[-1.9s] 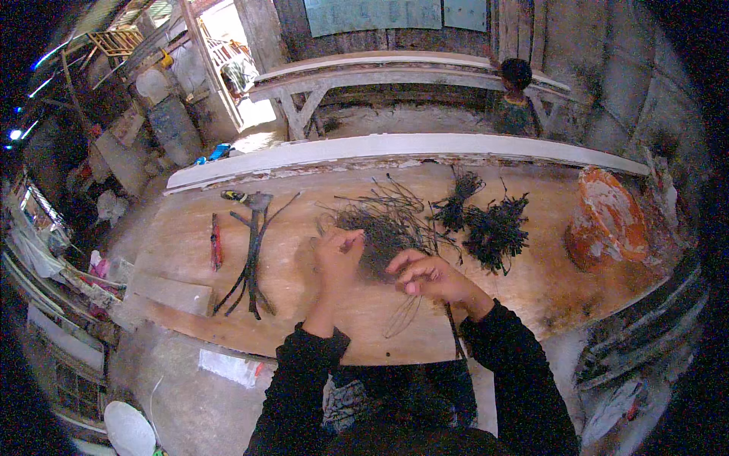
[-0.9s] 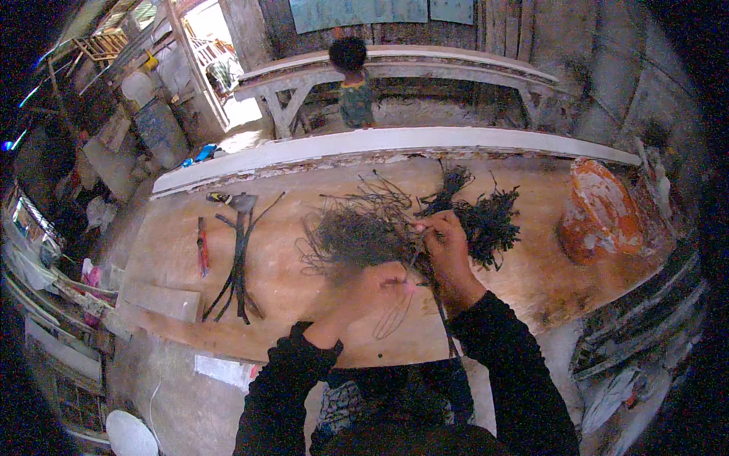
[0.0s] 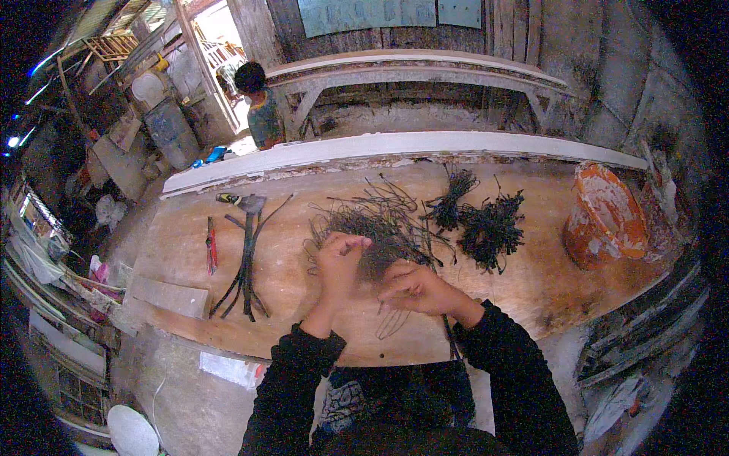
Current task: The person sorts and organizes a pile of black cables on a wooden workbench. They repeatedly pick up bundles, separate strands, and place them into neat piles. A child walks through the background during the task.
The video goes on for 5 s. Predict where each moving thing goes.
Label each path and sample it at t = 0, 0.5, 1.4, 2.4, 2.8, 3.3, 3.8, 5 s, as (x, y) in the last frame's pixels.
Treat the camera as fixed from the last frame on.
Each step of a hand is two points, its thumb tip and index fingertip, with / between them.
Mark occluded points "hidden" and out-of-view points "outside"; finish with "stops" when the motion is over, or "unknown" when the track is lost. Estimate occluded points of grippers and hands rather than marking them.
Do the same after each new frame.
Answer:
black cable strip: (447, 324) (441, 304) (437, 293) (441, 297) (438, 296) (439, 296) (435, 309) (463, 197)
left hand: (365, 243)/(363, 240) (382, 255)/(382, 250) (371, 243)/(369, 242) (343, 228)/(341, 221) (339, 230)/(335, 222) (360, 238)/(358, 225) (382, 256)/(387, 236) (341, 236)/(346, 228)
right hand: (388, 309)/(381, 300) (413, 250)/(415, 250) (423, 233)/(427, 233) (414, 240)/(421, 238) (427, 245)/(435, 231) (429, 248)/(432, 231) (408, 266)/(400, 262) (496, 199)/(483, 191)

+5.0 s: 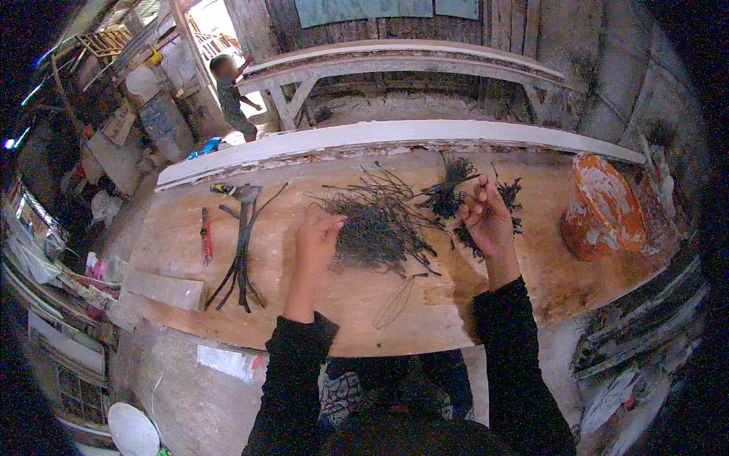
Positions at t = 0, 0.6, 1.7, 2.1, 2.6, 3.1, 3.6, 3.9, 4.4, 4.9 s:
black cable strip: (460, 185) (395, 237) (387, 230) (366, 217) (366, 218) (383, 236) (389, 244) (392, 245) (397, 239) (408, 219)
left hand: (336, 225)/(341, 216) (386, 244)/(386, 242) (388, 248)/(391, 245) (378, 236)/(381, 241) (380, 239)/(382, 242) (376, 236)/(379, 243) (382, 244)/(374, 243) (383, 245)/(381, 242) (386, 247)/(389, 241) (386, 244)/(388, 238)
right hand: (493, 186)/(480, 178) (402, 240)/(405, 240) (396, 248)/(401, 248) (396, 248)/(393, 240) (394, 259)/(387, 252) (399, 245)/(396, 246) (395, 243)/(395, 246) (397, 246)/(396, 245) stops

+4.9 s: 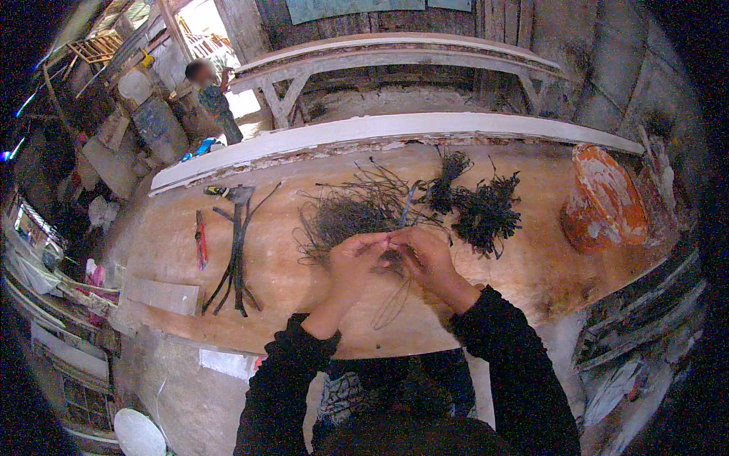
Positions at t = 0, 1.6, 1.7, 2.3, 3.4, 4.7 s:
black cable strip: (404, 217) (406, 220) (406, 221) (387, 240) (386, 251) (410, 217)
left hand: (383, 243)/(385, 236) (387, 258)/(379, 242) (386, 257)/(379, 240) (385, 246)/(383, 240) (379, 244)/(377, 244) (363, 228)/(353, 227)
right hand: (398, 249)/(395, 241) (397, 254)/(396, 245) (397, 254)/(397, 246) (392, 245)/(392, 249) (392, 249)/(394, 252) (437, 207)/(431, 203)

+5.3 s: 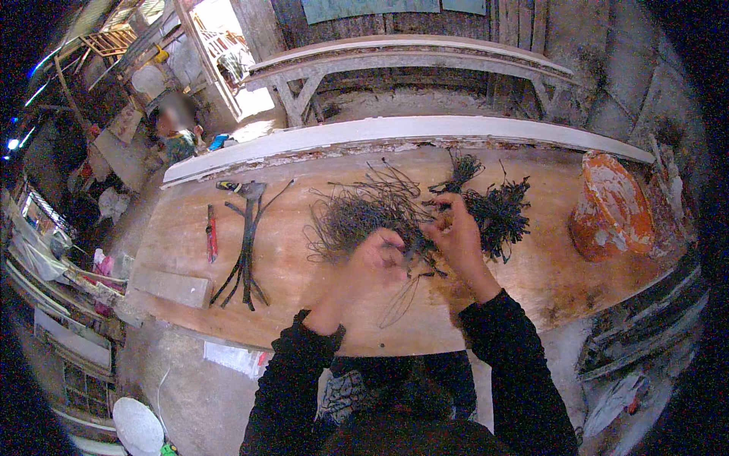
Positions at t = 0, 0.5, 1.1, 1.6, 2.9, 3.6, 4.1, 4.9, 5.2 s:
black cable strip: (419, 226) (395, 227) (405, 237) (413, 224) (402, 224) (420, 226) (409, 232) (429, 241) (412, 227)
left hand: (405, 270)/(397, 243) (363, 228)/(356, 225) (388, 246)/(377, 217) (381, 241)/(376, 233) (369, 230)/(362, 227) (399, 257)/(390, 228) (363, 227)/(359, 225) (415, 276)/(410, 272) (374, 233)/(367, 235)
right hand: (430, 226)/(436, 203) (425, 232)/(426, 230) (422, 238)/(428, 236) (439, 218)/(441, 213) (429, 231)/(430, 229) (435, 220)/(437, 216) (426, 241)/(425, 238) (445, 211)/(444, 204) (432, 226)/(434, 220)

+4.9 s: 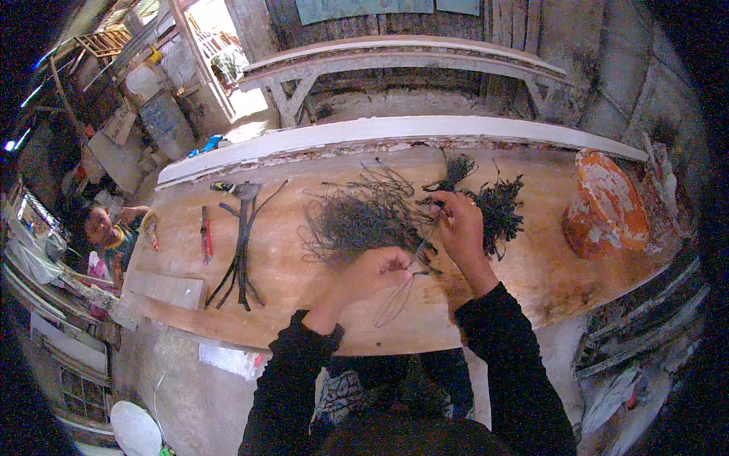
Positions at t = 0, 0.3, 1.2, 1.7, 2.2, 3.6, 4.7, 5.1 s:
black cable strip: (424, 239) (406, 226) (423, 239) (397, 228) (406, 247) (414, 227) (378, 254) (398, 232)
left hand: (410, 275)/(405, 271) (369, 232)/(362, 234) (405, 274)/(400, 269) (352, 222)/(348, 222) (366, 233)/(367, 228) (385, 248)/(381, 245) (345, 217)/(346, 221) (360, 225)/(363, 230)
right hand: (439, 210)/(439, 202) (427, 225)/(429, 219) (437, 213)/(438, 206) (417, 233)/(416, 231) (411, 255)/(415, 250) (429, 218)/(430, 216) (402, 283)/(401, 277) (413, 243)/(418, 240)

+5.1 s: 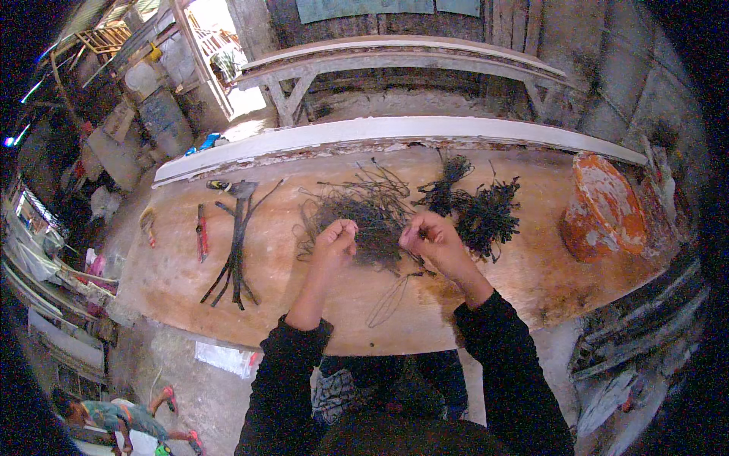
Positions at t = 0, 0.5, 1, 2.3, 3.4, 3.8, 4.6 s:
black cable strip: (390, 234) (419, 237) (376, 241) (409, 218) (400, 245) (383, 246) (391, 243)
left hand: (351, 226)/(355, 231) (424, 291)/(410, 283) (344, 212)/(340, 214) (379, 235)/(384, 229) (329, 204)/(353, 194) (353, 217)/(365, 225) (340, 220)/(350, 204)
right hand: (404, 244)/(409, 241) (419, 215)/(418, 212) (390, 257)/(388, 248) (422, 210)/(424, 213) (397, 240)/(402, 244) (382, 258)/(387, 258) (396, 255)/(402, 251)

